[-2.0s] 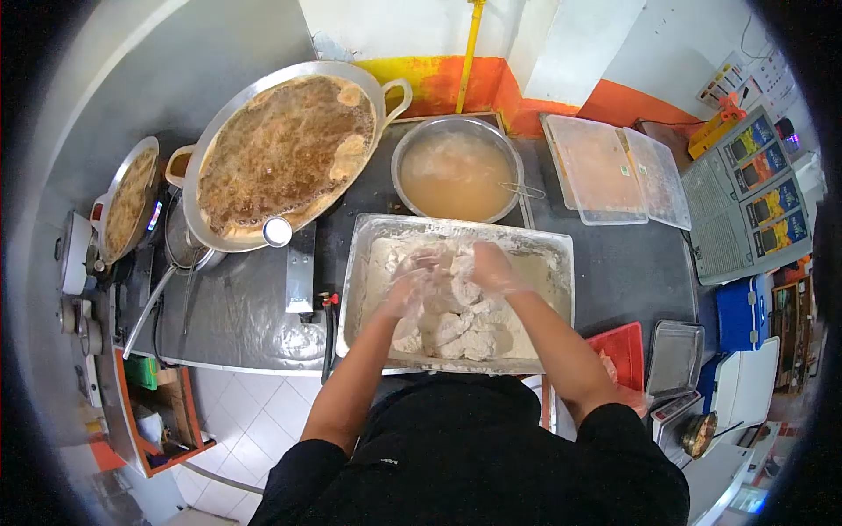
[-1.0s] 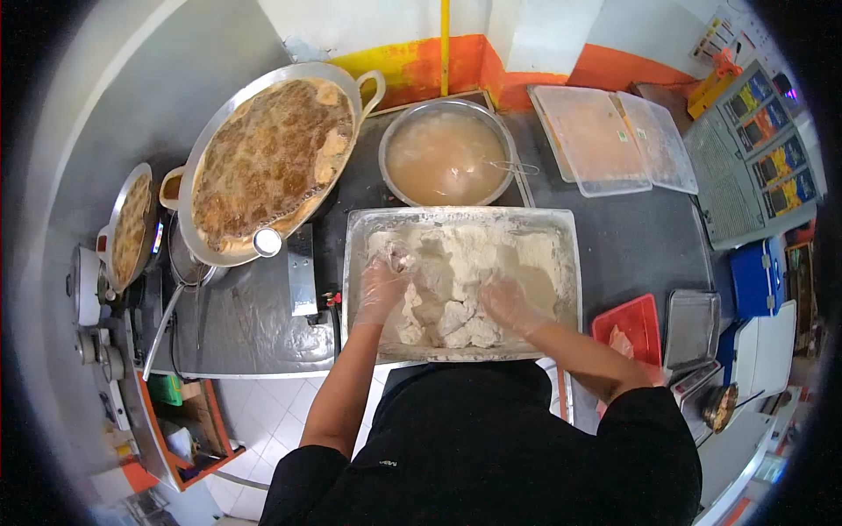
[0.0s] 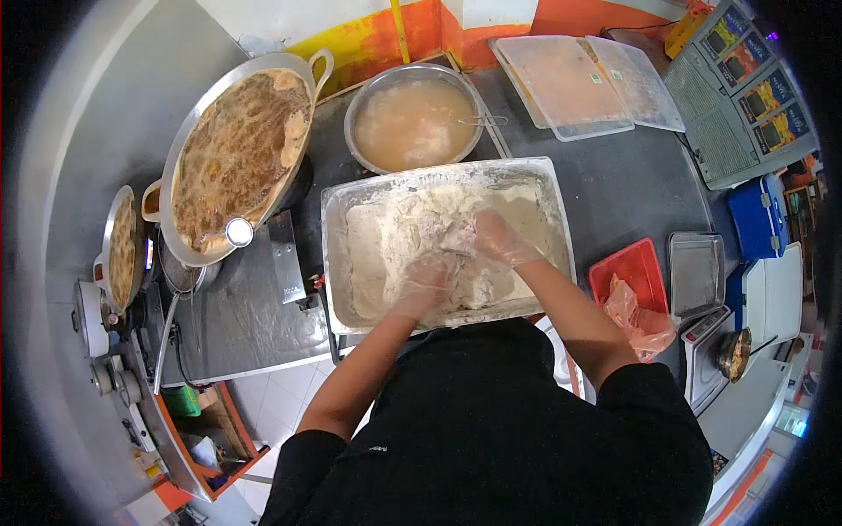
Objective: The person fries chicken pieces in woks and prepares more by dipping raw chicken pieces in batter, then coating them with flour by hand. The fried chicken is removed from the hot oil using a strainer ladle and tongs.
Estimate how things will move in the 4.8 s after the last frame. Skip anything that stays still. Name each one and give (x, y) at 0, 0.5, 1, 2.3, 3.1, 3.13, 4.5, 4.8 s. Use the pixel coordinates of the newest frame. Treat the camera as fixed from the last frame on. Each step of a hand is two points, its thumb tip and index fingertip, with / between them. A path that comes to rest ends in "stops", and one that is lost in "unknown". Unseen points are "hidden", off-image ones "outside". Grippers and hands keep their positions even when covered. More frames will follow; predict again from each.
flour-coated chicken piece: (458, 237) (456, 244) (432, 226) hidden hidden hidden hidden hidden
flour-coated chicken piece: hidden hidden hidden hidden hidden hidden (432, 204) (427, 123)
left hand: (455, 275)/(444, 256) (438, 256)/(436, 244) (400, 248)/(391, 239) (428, 244)/(415, 232) (406, 220)/(389, 207) (409, 219)/(391, 205) (408, 227)/(400, 220) (407, 289)/(400, 270)
right hand: (459, 236)/(467, 228) (450, 256)/(450, 233) (424, 218)/(421, 207) (473, 223)/(472, 209) (432, 141)/(441, 135) (431, 132)/(439, 125) (431, 211)/(424, 193) (428, 123)/(433, 113)

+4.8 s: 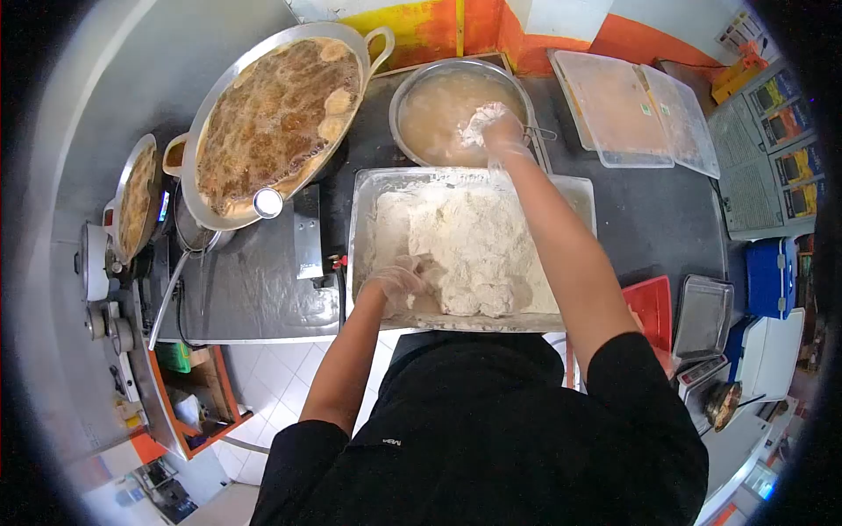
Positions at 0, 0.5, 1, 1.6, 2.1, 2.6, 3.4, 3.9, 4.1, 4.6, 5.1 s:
flour-coated chicken piece: hidden hidden (463, 251) (451, 129) hidden hidden hidden hidden hidden hidden hidden
flour-coated chicken piece: hidden hidden hidden hidden hidden (484, 249) (464, 111) (464, 111) (464, 111) (464, 111) hidden
flour-coated chicken piece: hidden hidden hidden hidden hidden hidden hidden hidden (456, 272) (487, 266) (480, 112)
left hand: (429, 286)/(424, 264) (436, 276)/(427, 261) (467, 258)/(458, 249) (461, 272)/(437, 243) (449, 280)/(435, 270) (446, 263)/(438, 241) (453, 259)/(441, 241) (429, 261)/(412, 245) (432, 258)/(417, 244) (460, 228)/(444, 215) (476, 252)/(474, 231)
right hand: (479, 123)/(485, 113) (490, 298)/(495, 288) (467, 258)/(463, 244) (456, 129)/(457, 118) (498, 281)/(497, 272) (484, 249)/(485, 237) (464, 182)/(463, 173) (449, 297)/(447, 272) (451, 279)/(452, 259) (487, 269)/(488, 248) (492, 114)/(496, 105)

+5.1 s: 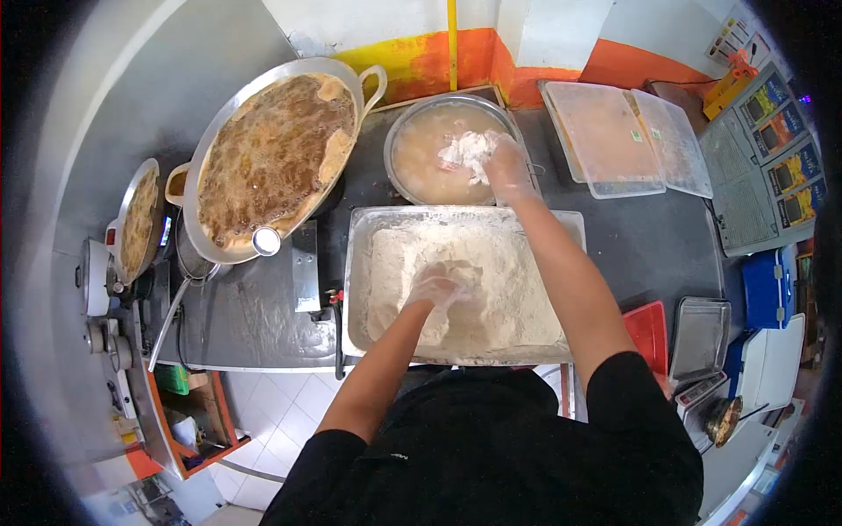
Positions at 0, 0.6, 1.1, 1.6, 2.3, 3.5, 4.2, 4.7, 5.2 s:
flour-coated chicken piece: hidden (477, 260) (457, 167) hidden hidden hidden hidden hidden hidden
flour-coated chicken piece: hidden hidden hidden (484, 288) (460, 172) hidden hidden hidden hidden
left hand: (469, 288)/(466, 267) (472, 275)/(465, 249) (499, 314)/(502, 292) (488, 301)/(480, 270) (490, 314)/(490, 305) (437, 278)/(433, 264) (422, 290)/(418, 275) (454, 293)/(453, 280) (429, 267)/(418, 257)
right hand: (483, 153)/(486, 143) (476, 252)/(475, 239) (473, 165)/(471, 156) (486, 304)/(486, 287) (468, 169)/(468, 155) (493, 285)/(508, 259) (501, 299)/(512, 268) (458, 295)/(459, 274) (489, 274)/(495, 270)

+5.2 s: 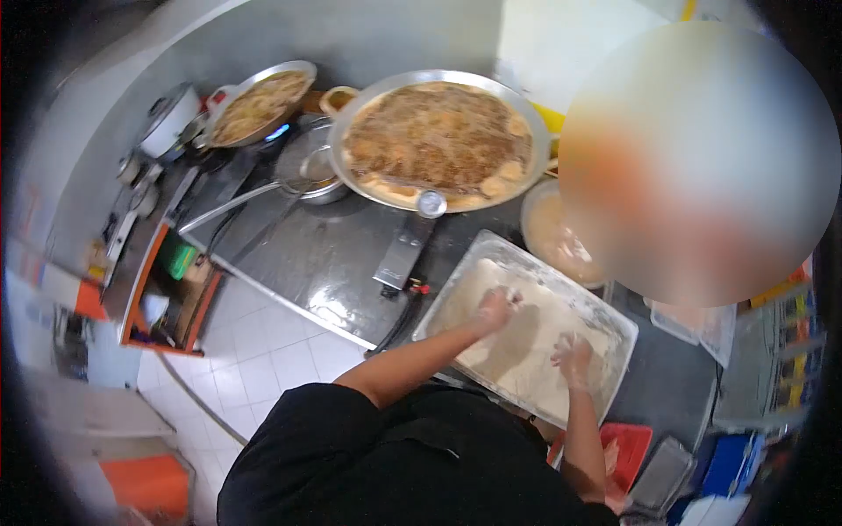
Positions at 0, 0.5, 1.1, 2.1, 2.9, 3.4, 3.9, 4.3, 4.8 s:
left hand: (520, 308)/(512, 296) (549, 290)/(558, 299) (557, 290)/(559, 286) (566, 334)/(575, 324) (562, 328)/(558, 333) (557, 330)/(555, 330) (570, 345)/(568, 352) (564, 347)/(561, 351) (575, 358)/(569, 365)
right hand: (561, 337)/(563, 338) (574, 313)/(553, 295) (582, 326)/(543, 306) (610, 359)/(574, 347) (628, 375)/(598, 349) (623, 368)/(589, 345) (632, 375)/(611, 344) (626, 375)/(605, 345) (636, 377)/(617, 347)

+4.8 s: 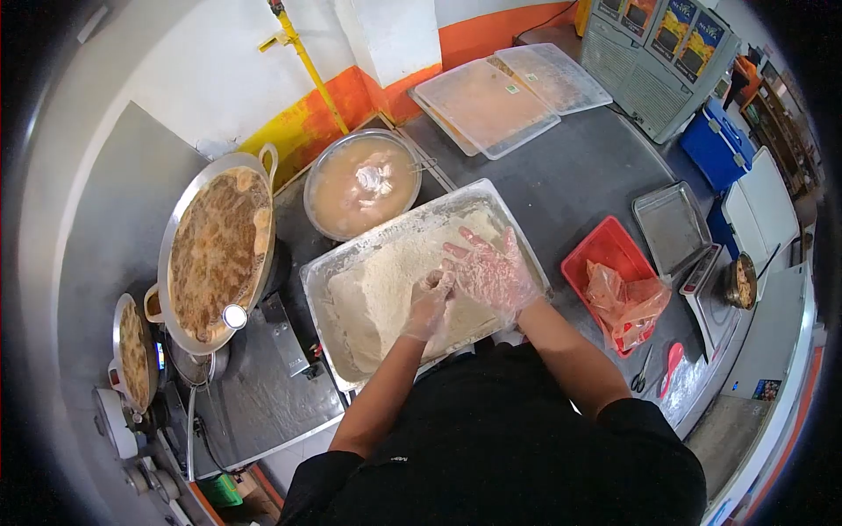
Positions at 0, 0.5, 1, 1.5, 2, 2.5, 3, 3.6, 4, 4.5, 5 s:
left hand: (448, 274)/(451, 283) (458, 272)/(458, 258) (458, 272)/(464, 257) (453, 251)/(456, 238) (442, 263)/(453, 257) (457, 251)/(460, 250) (492, 249)/(496, 251) (490, 246)/(491, 242) (467, 231)/(466, 233) (373, 248)/(404, 252) (432, 275)/(458, 283)
right hand: (509, 229)/(459, 231) (470, 260)/(451, 265) (466, 265)/(452, 274) (470, 263)/(454, 273) (461, 262)/(448, 272) (477, 258)/(454, 264) (522, 257)/(495, 253) (517, 259)/(496, 254) (526, 268)/(517, 256) (521, 266)/(534, 247) (466, 278)/(471, 278)

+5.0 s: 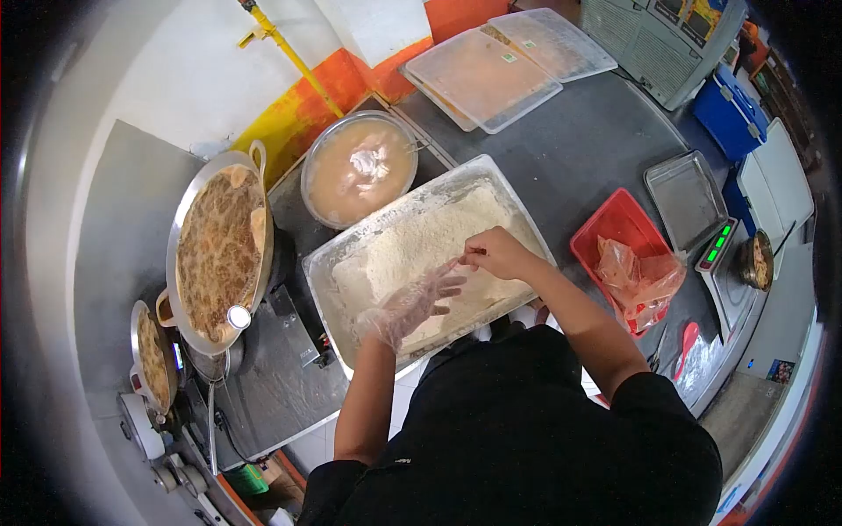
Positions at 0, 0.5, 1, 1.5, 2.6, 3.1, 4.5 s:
left hand: (428, 264)/(458, 269) (397, 260)/(434, 261) (365, 268)/(420, 258) (352, 278)/(404, 253) (348, 347)/(364, 320) (353, 349)/(343, 337) (430, 340)/(426, 329)
right hand: (466, 263)/(472, 263) (433, 253)/(441, 251) (444, 250)/(451, 255) (440, 261)/(447, 272) (382, 262)/(390, 259) (509, 207)/(511, 200) (702, 243)/(699, 249)

